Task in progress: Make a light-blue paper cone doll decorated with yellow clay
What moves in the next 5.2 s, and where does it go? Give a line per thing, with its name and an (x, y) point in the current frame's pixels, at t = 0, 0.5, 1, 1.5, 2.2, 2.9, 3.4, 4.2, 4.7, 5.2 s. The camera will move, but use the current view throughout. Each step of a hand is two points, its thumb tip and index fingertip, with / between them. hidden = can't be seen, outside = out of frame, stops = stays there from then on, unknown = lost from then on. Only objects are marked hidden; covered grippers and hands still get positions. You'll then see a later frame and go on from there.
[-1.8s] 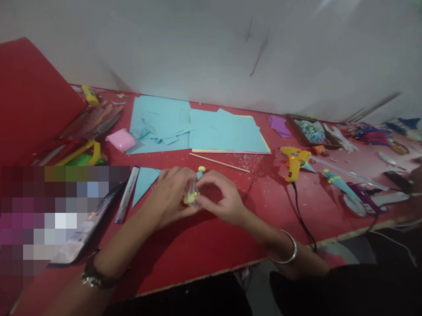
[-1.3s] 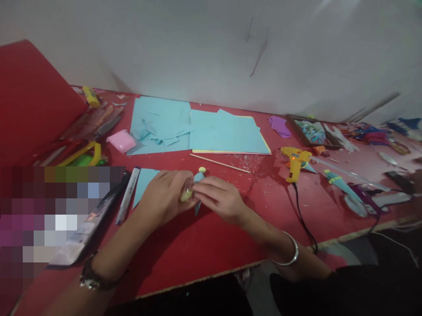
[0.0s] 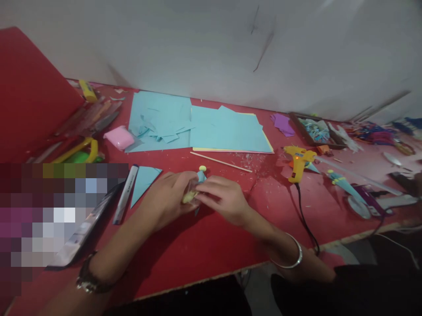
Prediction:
plastic bag of yellow clay: (190, 195) (192, 196) (190, 193) (189, 193) (189, 193) (177, 182) (173, 182) (156, 182) stops
small yellow clay bead: hidden hidden (202, 184) (200, 185) (205, 184) (208, 179) (206, 183) stops
left hand: (194, 196)/(195, 185) (197, 197)/(196, 188) (200, 193)/(195, 180) (198, 195)/(194, 179) (201, 195)/(194, 179) (188, 183)/(177, 166) (184, 181)/(179, 162) (194, 178)/(195, 182) (194, 176)/(197, 196) (195, 180)/(198, 198)
right hand: (197, 194)/(192, 194) (199, 193)/(195, 195) (205, 182)/(196, 183) (203, 187)/(197, 181) (206, 183)/(205, 187) (204, 184)/(203, 184) (202, 187)/(198, 181) (202, 186)/(197, 180) (205, 190)/(197, 189) (207, 186)/(196, 183)

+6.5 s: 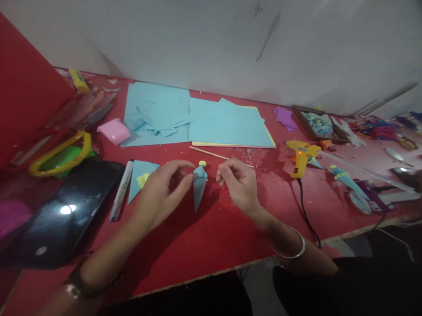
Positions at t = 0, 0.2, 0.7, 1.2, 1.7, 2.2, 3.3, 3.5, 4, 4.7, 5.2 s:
light-blue paper cone doll: (199, 183) (199, 180) (200, 174) (195, 168) (199, 167) (203, 169) (204, 171) stops
small yellow clay bead: hidden hidden hidden (217, 165) (219, 161) (212, 168) (209, 169) (209, 169) (210, 170) (212, 171) hidden
left hand: (193, 176)/(195, 170) (201, 186)/(197, 172) (196, 183)/(193, 168) (190, 178)/(185, 172) (198, 177)/(195, 194) (205, 177)/(203, 201) (206, 181)/(205, 199) (206, 181)/(205, 198) (206, 182)/(204, 198) (208, 183)/(206, 197) (206, 180)/(208, 210)
right hand: (218, 165)/(219, 178) (213, 168)/(209, 167) (209, 170)/(209, 173) (214, 167)/(212, 164) (219, 165)/(215, 157) (212, 171)/(209, 169) (212, 172)/(211, 173) (211, 173)/(211, 173) (214, 172)/(216, 167) (216, 172)/(216, 167) (202, 181)/(201, 165)

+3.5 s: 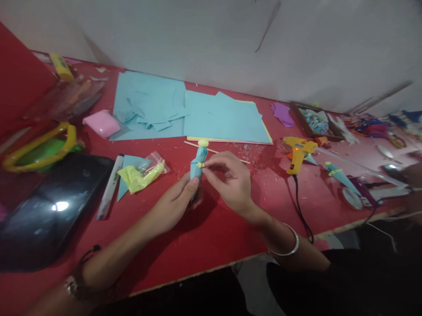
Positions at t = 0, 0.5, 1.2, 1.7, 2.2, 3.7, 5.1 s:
light-blue paper cone doll: (198, 167) (199, 167) (199, 168) (199, 169) (206, 165) (205, 160) (205, 160)
plastic bag of yellow clay: (140, 176) (140, 176) (140, 176) (140, 176) (140, 176) (185, 185) (153, 167)
left hand: (200, 178)/(199, 195) (200, 178)/(198, 195) (202, 179)/(200, 194) (200, 176)/(202, 207) (194, 190)/(187, 202) (192, 187)/(195, 163) (154, 166)/(146, 146)
right hand: (206, 169)/(205, 169) (208, 167)/(210, 162) (210, 168)/(211, 163) (196, 177)/(195, 160) (203, 173)/(200, 158) (189, 188)/(188, 187) (208, 164)/(208, 161)

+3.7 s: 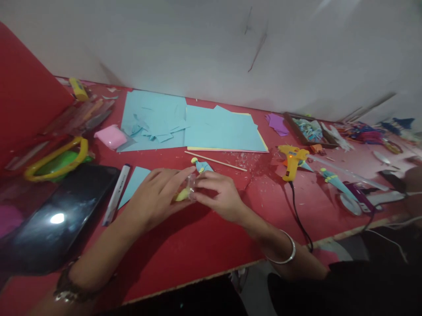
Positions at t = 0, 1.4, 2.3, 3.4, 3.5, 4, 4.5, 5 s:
light-blue paper cone doll: (204, 168) (204, 168) (204, 168) (204, 168) (204, 168) (203, 169) (204, 165) (190, 175)
plastic bag of yellow clay: (185, 191) (156, 176) (157, 176) (158, 176) (158, 176) (158, 176) (152, 179) (145, 182)
small yellow clay bead: hidden (209, 168) (217, 162) hidden hidden hidden hidden hidden
left hand: (192, 193)/(195, 171) (158, 175)/(151, 157) (162, 174)/(155, 153) (164, 173)/(159, 159) (164, 172)/(160, 159) (165, 172)/(162, 158) (173, 177)/(174, 163) (197, 187)/(198, 184)
right hand: (189, 194)/(188, 194) (207, 172)/(207, 170) (216, 163)/(208, 160) (215, 163)/(207, 159) (216, 162)/(208, 162) (208, 171)/(206, 160) (206, 172)/(203, 162) (192, 186)/(187, 167)

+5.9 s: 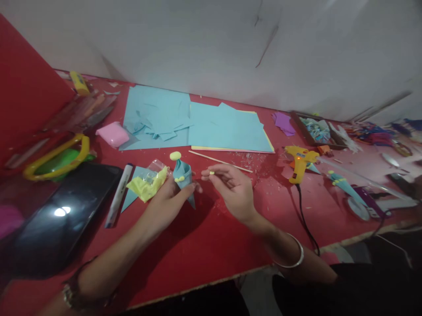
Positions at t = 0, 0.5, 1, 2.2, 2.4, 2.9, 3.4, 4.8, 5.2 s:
light-blue paper cone doll: (183, 177) (188, 180) (188, 181) (194, 184) stops
small yellow clay bead: (212, 173) (213, 172) hidden (199, 184) (199, 185) (199, 184) (199, 185) (201, 185) hidden
left hand: (197, 182)/(197, 186) (199, 185)/(200, 192) (198, 186)/(199, 195) (202, 190)/(200, 195) (204, 192)/(203, 194) (204, 191)/(204, 191) (204, 191)/(207, 184) (204, 193)/(206, 185) (202, 194)/(204, 188)
right hand: (211, 176)/(208, 172) (213, 175)/(206, 169) (213, 175)/(205, 174) (200, 186)/(195, 184) (200, 186)/(196, 185) (204, 184)/(196, 181) (202, 185)/(198, 184) (203, 185)/(201, 183) (205, 184)/(201, 187)

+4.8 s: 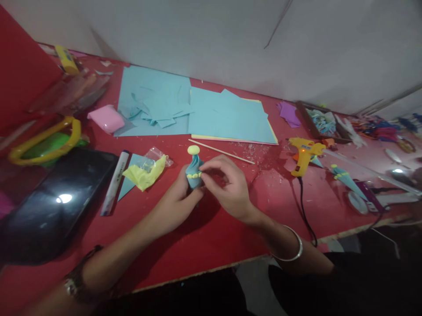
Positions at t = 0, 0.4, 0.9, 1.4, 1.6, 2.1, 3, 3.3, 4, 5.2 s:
light-blue paper cone doll: (194, 174) (194, 174) (194, 173) (194, 173) (194, 174) (194, 174) (180, 164) (127, 142) hidden (169, 167)
plastic bag of yellow clay: (146, 171) (146, 171) (146, 171) (146, 171) (146, 171) (146, 171) (146, 171) (151, 172) (163, 181) (183, 182)
left hand: (203, 183)/(206, 175) (201, 184)/(204, 179) (203, 182)/(200, 184) (202, 180)/(205, 176) (202, 180)/(204, 179) (203, 185)/(200, 186) (192, 173)/(184, 187) (151, 155)/(133, 176) unknown
right hand: (203, 174)/(200, 173) (205, 174)/(201, 176) (204, 174)/(201, 177) (206, 174)/(201, 176) (204, 175)/(200, 176) (202, 177)/(201, 176) (198, 168)/(196, 171) (180, 162)/(168, 159) (172, 173)/(165, 169) (211, 154)/(207, 155)

